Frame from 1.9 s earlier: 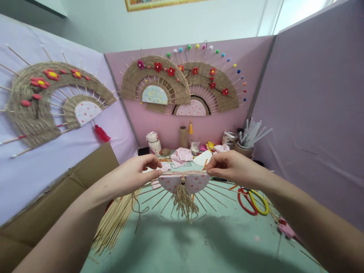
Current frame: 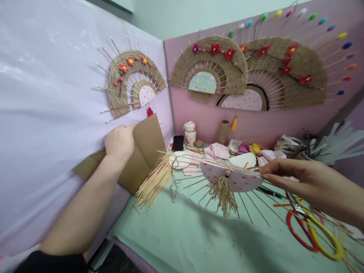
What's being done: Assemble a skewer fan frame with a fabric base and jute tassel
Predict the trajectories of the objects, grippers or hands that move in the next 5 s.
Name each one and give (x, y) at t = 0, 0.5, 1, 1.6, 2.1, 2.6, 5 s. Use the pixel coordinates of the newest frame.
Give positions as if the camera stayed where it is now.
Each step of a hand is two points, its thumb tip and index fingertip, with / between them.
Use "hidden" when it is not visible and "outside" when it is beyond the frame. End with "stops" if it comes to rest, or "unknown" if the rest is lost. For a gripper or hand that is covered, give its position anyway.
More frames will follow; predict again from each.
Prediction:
skewer fan frame with dotted fabric base and jute tassel: (229, 178) (228, 177) (227, 175) (235, 177) (239, 178) (241, 177) (243, 178)
brown cardboard sheet: (134, 158) (138, 166) (138, 170) (153, 150) stops
left hand: (130, 131)/(135, 126) (136, 136)/(141, 131) (145, 142)/(143, 130) (250, 171)/(250, 175) (243, 167)/(245, 172) (243, 164)/(241, 169) (242, 161)/(242, 168)
right hand: (258, 174)/(261, 180) (259, 175)/(260, 179) (259, 172)/(261, 177) (264, 173)/(263, 180) (269, 176)/(267, 177) outside unknown

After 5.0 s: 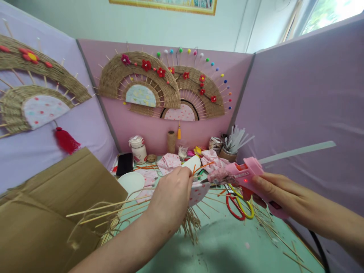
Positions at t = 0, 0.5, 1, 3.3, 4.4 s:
pink hot glue gun: hidden hidden (258, 175) (308, 215) hidden

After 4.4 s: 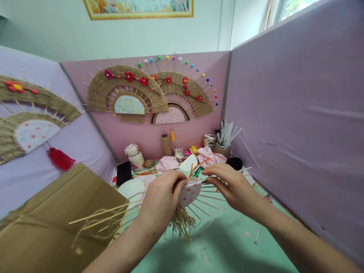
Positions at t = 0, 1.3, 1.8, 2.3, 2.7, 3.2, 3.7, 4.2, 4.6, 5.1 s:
left hand: (183, 180)/(186, 182) (185, 183)/(188, 185) (184, 183)/(190, 184) (187, 189)/(191, 185) (186, 193)/(190, 185) (186, 193)/(190, 185) (187, 194)/(191, 185) stops
right hand: (207, 177)/(201, 176) (200, 178)/(198, 183) (199, 179)/(200, 185) (200, 179)/(201, 185) (202, 182)/(204, 187) (204, 189)/(197, 187) (202, 188)/(197, 188) (204, 189)/(201, 188) (203, 189)/(201, 190) (200, 189)/(198, 190)

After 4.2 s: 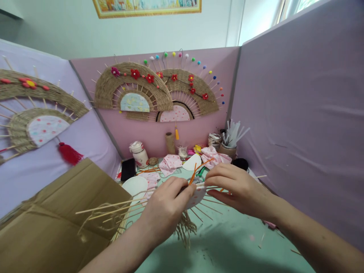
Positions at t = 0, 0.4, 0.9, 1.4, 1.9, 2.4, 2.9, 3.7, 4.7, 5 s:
skewer fan frame with dotted fabric base and jute tassel: (195, 197) (195, 197) (193, 198) (193, 198) (193, 198) (193, 197) (191, 198) (176, 200) (179, 200) (179, 199)
left hand: (192, 194)/(196, 187) (191, 195)/(196, 187) (191, 195)/(195, 186) (190, 194)/(194, 187) (191, 194)/(195, 186) (190, 194)/(194, 187) (188, 192)/(192, 186) (166, 191)/(172, 186) (169, 191)/(172, 196) (170, 187)/(171, 195)
right hand: (208, 189)/(206, 188) (207, 189)/(205, 190) (204, 189)/(202, 190) (205, 189)/(199, 183) (202, 188)/(196, 188) (206, 187)/(202, 188) (203, 188)/(202, 188) (197, 187)/(195, 182) (198, 190)/(195, 186) (199, 190)/(196, 189)

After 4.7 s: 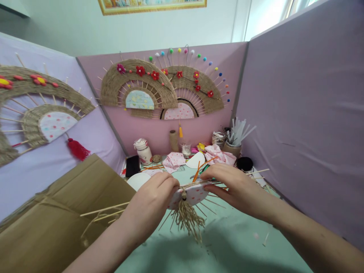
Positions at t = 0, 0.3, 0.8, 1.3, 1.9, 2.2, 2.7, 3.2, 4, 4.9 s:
skewer fan frame with dotted fabric base and jute tassel: (185, 196) (186, 195) (188, 195) (194, 196) (192, 195) (193, 197) (195, 196) (185, 187) (175, 190) (174, 189)
left hand: (175, 186)/(178, 192) (177, 183)/(177, 191) (176, 187)/(181, 189) (183, 199)/(188, 194) (173, 204)/(184, 195) (176, 207)/(187, 196) (178, 207)/(189, 191) (171, 195)/(177, 184) (166, 195)/(167, 191) (166, 188)/(173, 185)
right hand: (204, 186)/(201, 183) (206, 187)/(202, 186) (208, 185)/(205, 187) (213, 189)/(211, 186) (219, 189)/(213, 190) (218, 192)/(212, 188) (219, 195)/(213, 186) (272, 216)/(269, 206) (256, 214)/(253, 202) (176, 159)/(179, 156)

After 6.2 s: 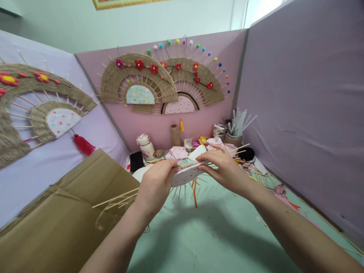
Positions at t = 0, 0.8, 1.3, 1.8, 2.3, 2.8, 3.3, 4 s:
pink hot glue gun: (282, 195) (282, 195) (294, 194) (263, 181) (201, 155) (196, 155) (194, 154) (197, 154)
right hand: (198, 166)/(196, 163) (291, 208)/(293, 201) (299, 205)/(300, 201) unknown

